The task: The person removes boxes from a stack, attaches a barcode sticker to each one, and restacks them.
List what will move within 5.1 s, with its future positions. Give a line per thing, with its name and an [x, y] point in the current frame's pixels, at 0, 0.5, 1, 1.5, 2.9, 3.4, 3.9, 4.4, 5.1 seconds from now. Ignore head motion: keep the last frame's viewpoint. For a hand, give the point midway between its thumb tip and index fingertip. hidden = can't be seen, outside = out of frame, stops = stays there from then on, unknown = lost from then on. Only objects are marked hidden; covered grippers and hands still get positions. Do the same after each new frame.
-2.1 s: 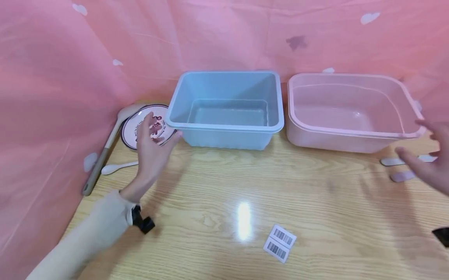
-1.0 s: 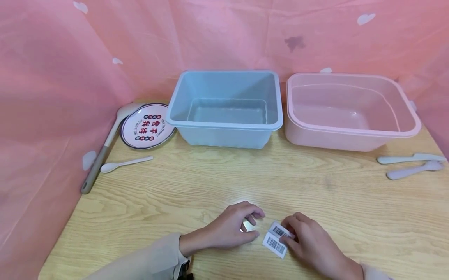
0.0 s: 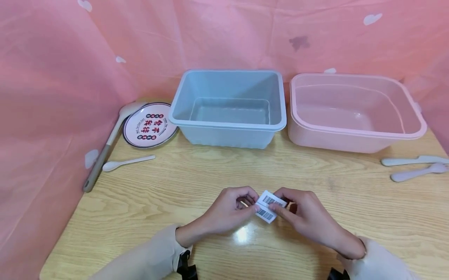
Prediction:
white barcode sticker: [272, 201] [255, 178] [255, 171] [252, 177] [258, 176] [262, 173] [267, 170] [270, 168] [268, 173]
white barcode sticker: [265, 213] [251, 192] [252, 189] [253, 192] [255, 191] [255, 191] [254, 193] [250, 203] [248, 205]
pale blue sticker backing sheet: [268, 207] [253, 185] [253, 180] [252, 184] [254, 184] [255, 184] [255, 185] [250, 195] [248, 199]
left hand: [268, 207] [254, 187] [257, 182] [258, 185] [257, 184] [256, 185] [255, 187] [252, 197] [250, 191]
right hand: [276, 208] [270, 179] [259, 181] [260, 183] [270, 173] [277, 168] [282, 165] [285, 163] [281, 167]

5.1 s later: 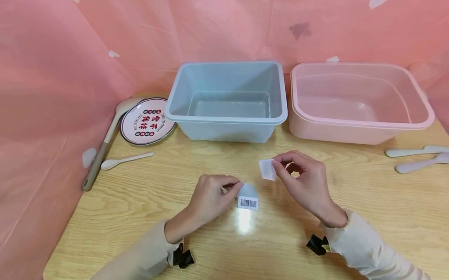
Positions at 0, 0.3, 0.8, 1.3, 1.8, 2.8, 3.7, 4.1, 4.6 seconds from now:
white barcode sticker: [267, 170] [267, 168] [265, 166] [264, 165] [261, 165] [231, 149] [223, 134] stops
left hand: [250, 188] [267, 177] [271, 166] [267, 167] [261, 166] [231, 151] [224, 135] [223, 133] [223, 131]
right hand: [281, 163] [280, 163] [275, 169] [274, 169] [278, 163] [248, 149] [238, 135] [237, 133] [237, 131]

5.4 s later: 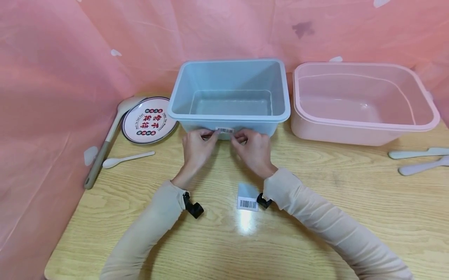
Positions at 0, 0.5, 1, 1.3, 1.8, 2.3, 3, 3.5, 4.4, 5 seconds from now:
white barcode sticker: [247, 204] [247, 204] [247, 204] [247, 204] [247, 204] [250, 205] [249, 196] [259, 188] stops
pale blue sticker backing sheet: [247, 197] [247, 197] [247, 197] [247, 197] [247, 197] [249, 197] [248, 190] [255, 181] stops
left hand: [225, 132] [230, 136] [231, 136] [235, 142] [243, 181] [248, 193] [248, 188] [255, 178] [258, 182] [254, 178]
right hand: [240, 137] [234, 138] [235, 139] [240, 142] [261, 173] [262, 201] [263, 196] [260, 184] [265, 189] [269, 198]

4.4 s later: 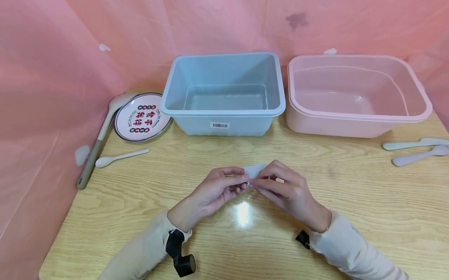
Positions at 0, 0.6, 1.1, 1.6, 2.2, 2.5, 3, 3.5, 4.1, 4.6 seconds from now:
white barcode sticker: [250, 184] [253, 185] [251, 186] [253, 185] [259, 191] [257, 190] [252, 189] [250, 179] [262, 172] [308, 155]
pale blue sticker backing sheet: [254, 173] [251, 175] [246, 173] [240, 171] [237, 185] stops
left hand: [253, 177] [250, 174] [243, 170] [237, 166] [237, 178] [235, 180] [254, 196] [251, 184] [260, 172] [303, 154]
right hand: [260, 185] [264, 193] [266, 196] [269, 196] [273, 197] [271, 195] [263, 194] [271, 180] [281, 175] [326, 159]

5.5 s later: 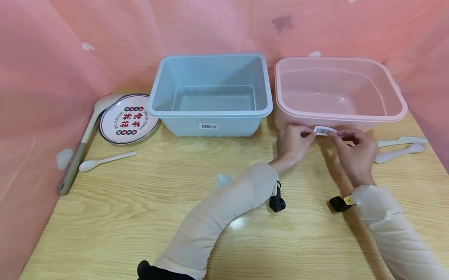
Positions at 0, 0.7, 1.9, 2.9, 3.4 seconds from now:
left hand: [323, 131] [323, 131] [332, 136] [333, 137] [331, 141]

